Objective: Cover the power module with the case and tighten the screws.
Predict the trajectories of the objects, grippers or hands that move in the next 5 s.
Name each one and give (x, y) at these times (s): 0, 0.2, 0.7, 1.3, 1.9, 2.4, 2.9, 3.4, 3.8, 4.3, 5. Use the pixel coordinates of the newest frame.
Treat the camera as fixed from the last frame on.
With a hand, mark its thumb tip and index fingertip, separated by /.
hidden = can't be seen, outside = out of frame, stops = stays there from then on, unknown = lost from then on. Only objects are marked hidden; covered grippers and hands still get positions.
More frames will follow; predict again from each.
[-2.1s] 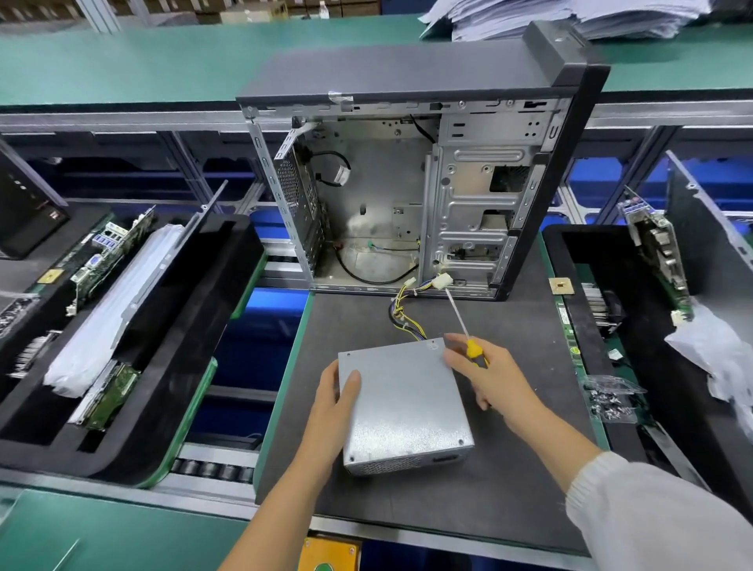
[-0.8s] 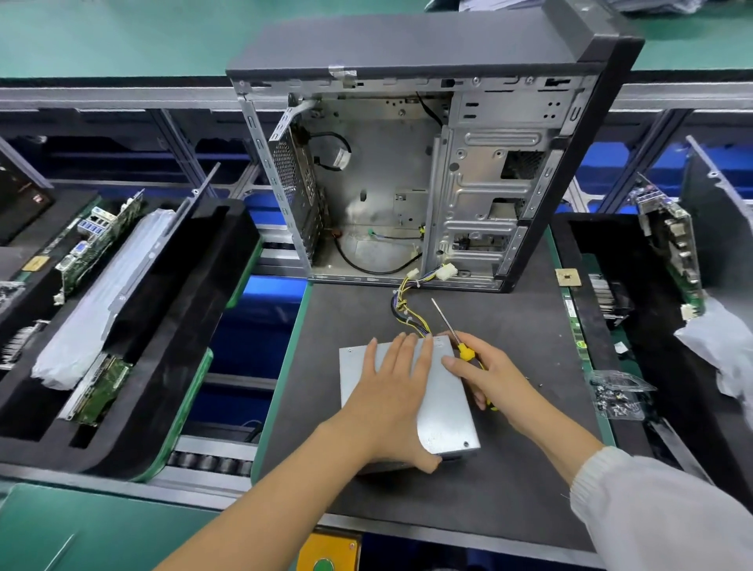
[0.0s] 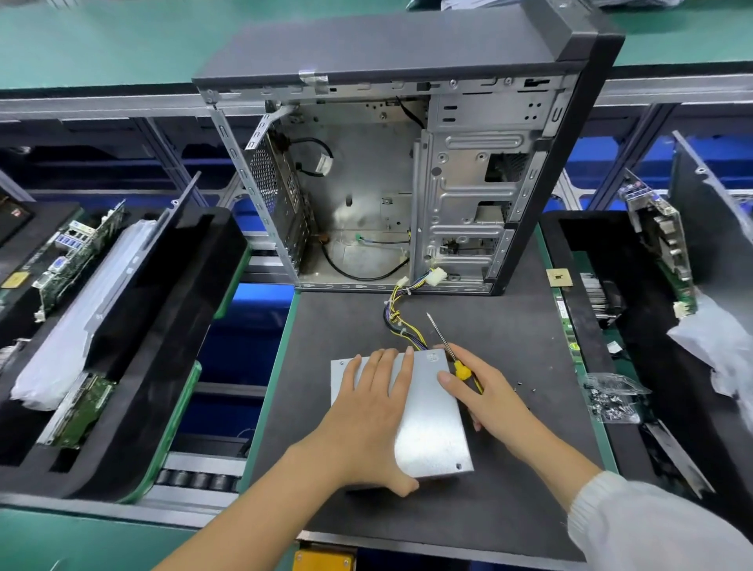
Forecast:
silver power supply with metal cover: (406, 418) (406, 415) (404, 412) (391, 433) (390, 449) (388, 447) (416, 420) (416, 427) stops
yellow and black screwdriver: (460, 367) (459, 365) (462, 366) (474, 476) (476, 483) (563, 399) (543, 395) (533, 372) (480, 334) (373, 378) (379, 382)
left hand: (424, 476)/(413, 344) (425, 476)/(413, 348) (409, 442)/(368, 340) (339, 406)/(342, 385) (343, 420)/(353, 402) (338, 419)/(346, 399) (367, 405)/(368, 385) (335, 401)/(332, 384) (356, 379)/(370, 386) (357, 385)/(369, 388) (292, 372)/(305, 371)
right hand: (439, 370)/(437, 342) (437, 369)/(438, 340) (440, 369)/(437, 342) (436, 397)/(427, 387) (439, 410)/(429, 406) (538, 406)/(536, 411) (527, 403)/(535, 415) (517, 381)/(522, 385) (453, 348)/(457, 354) (359, 385)/(348, 343) (372, 393)/(370, 383)

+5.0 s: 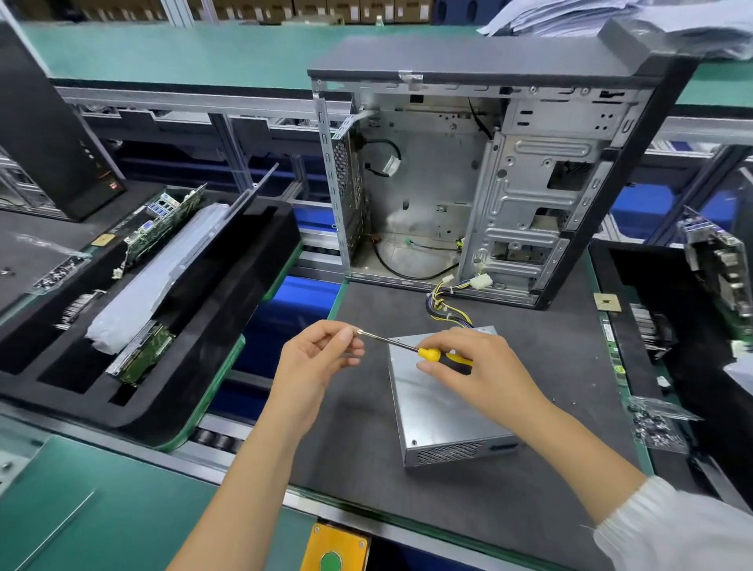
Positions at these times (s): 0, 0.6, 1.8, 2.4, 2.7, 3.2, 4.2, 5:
yellow and black screwdriver: (427, 353) (431, 345) (445, 319) (447, 320) (450, 330) (448, 391) (434, 400) (426, 407)
small screw: (358, 331) (362, 346) (373, 334) (391, 367) (393, 386) (416, 455) (414, 442) (414, 442)
left hand: (349, 331)/(360, 333) (357, 348)/(364, 352) (365, 335)/(375, 335) (381, 372)/(393, 370) (376, 388)/(394, 377) (430, 458)/(423, 415) (421, 442)/(414, 434) (420, 443)/(414, 437)
right hand: (420, 362)/(418, 354) (426, 350)/(417, 344) (448, 306)/(448, 314) (456, 306)/(462, 285) (456, 306)/(465, 291) (438, 373)/(452, 350) (421, 386)/(435, 362) (398, 395)/(427, 359)

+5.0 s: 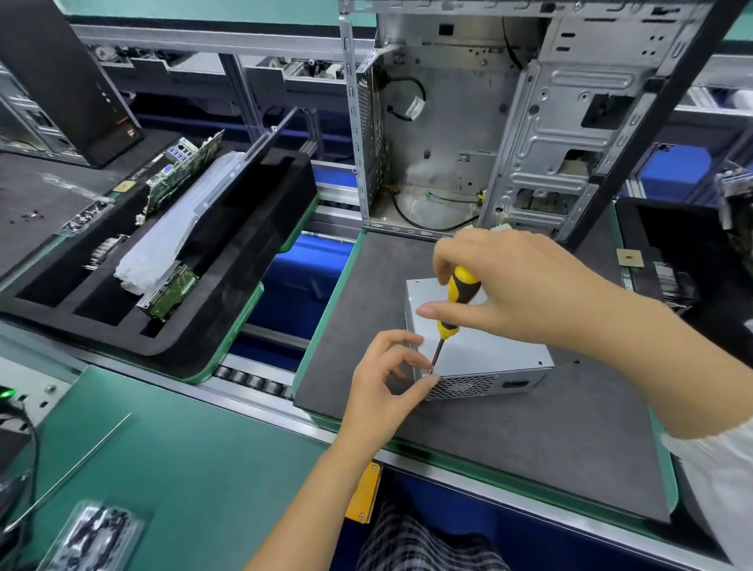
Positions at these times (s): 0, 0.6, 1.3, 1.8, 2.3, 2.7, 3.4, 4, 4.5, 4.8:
silver power supply with metal cover: (478, 351) (481, 353) (477, 352) (477, 355) (478, 354) (480, 356) (479, 360) (484, 339) (493, 323) (492, 320)
yellow and black screwdriver: (448, 325) (450, 327) (446, 328) (444, 333) (455, 332) (446, 339) (447, 337) (489, 330) (561, 268) (541, 309)
left hand: (436, 374)/(430, 368) (454, 351)/(440, 326) (435, 393)/(446, 342) (428, 379)/(437, 341) (428, 381)/(437, 342) (429, 381)/(439, 342) (439, 380)/(406, 303) (441, 373)/(435, 331) (441, 381)/(412, 314) (441, 377)/(422, 314)
right hand: (421, 311)/(451, 283) (425, 279)/(444, 274) (412, 300)/(440, 279) (398, 312)/(442, 284) (422, 307)/(464, 288) (443, 290)/(457, 297) (435, 331)/(457, 301) (509, 301)/(498, 302) (549, 277)/(559, 286) (524, 308)/(529, 329)

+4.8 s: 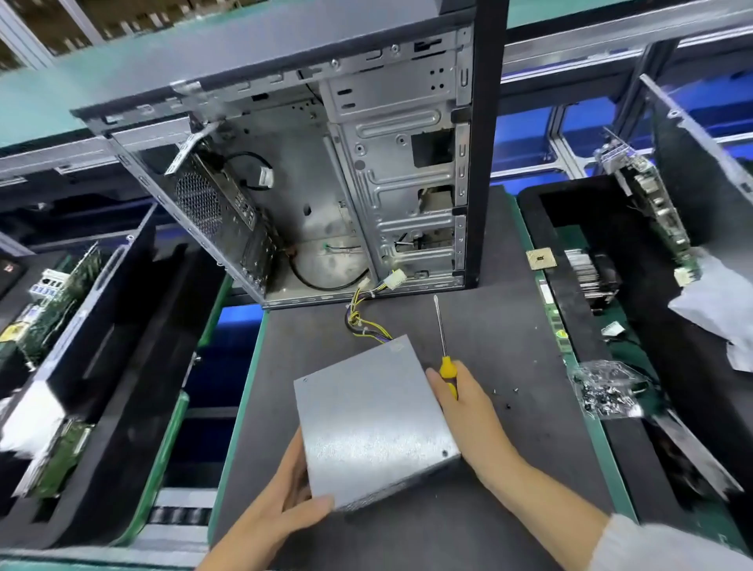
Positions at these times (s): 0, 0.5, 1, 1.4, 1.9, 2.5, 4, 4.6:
silver power supply with metal cover: (374, 423) (360, 415) (356, 414) (349, 415) (346, 421) (351, 419) (325, 456) (327, 469)
yellow and black screwdriver: (447, 366) (457, 376) (449, 363) (434, 358) (430, 353) (432, 344) (333, 386) (296, 463)
left hand: (339, 505)/(320, 415) (333, 508)/(291, 411) (333, 508)/(295, 410) (336, 505)/(296, 407) (334, 502)/(294, 407) (333, 493)/(297, 394) (322, 479)/(323, 425) (326, 482)/(320, 426)
right hand: (428, 371)/(440, 394) (429, 374)/(419, 354) (423, 362)/(414, 341) (415, 363)/(405, 317) (395, 372)/(399, 320) (397, 354)/(393, 342) (331, 395)/(341, 381) (285, 464)/(288, 442)

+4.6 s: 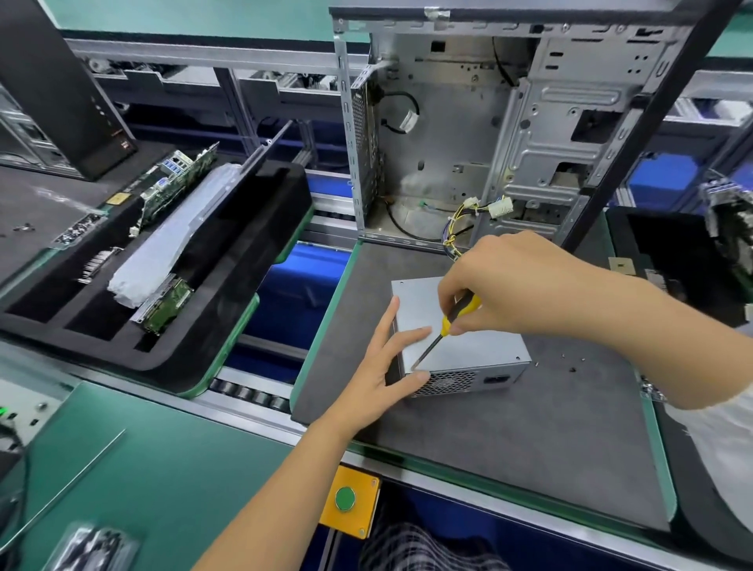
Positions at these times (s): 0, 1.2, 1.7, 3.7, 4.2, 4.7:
yellow and black screwdriver: (448, 326) (434, 336) (440, 332) (420, 339) (432, 327) (443, 316)
left hand: (432, 368)/(431, 327) (413, 350)/(431, 327) (412, 350)/(430, 328) unknown
right hand: (440, 324)/(443, 310) (424, 302)/(453, 294) (422, 313)/(455, 296) (416, 305)/(420, 301) unknown

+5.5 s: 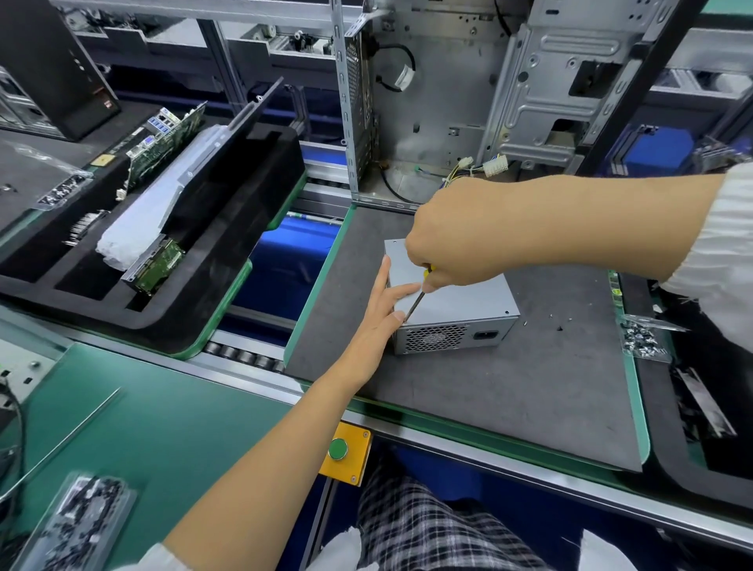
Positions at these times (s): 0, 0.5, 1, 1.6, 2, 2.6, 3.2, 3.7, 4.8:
silver power supply with metal cover: (453, 303) (452, 300) (450, 298) (451, 289) (451, 289) (451, 289) (451, 285) (452, 274) (448, 283)
yellow and black screwdriver: (426, 283) (428, 285) (429, 288) (498, 283) (514, 276) (566, 311) stops

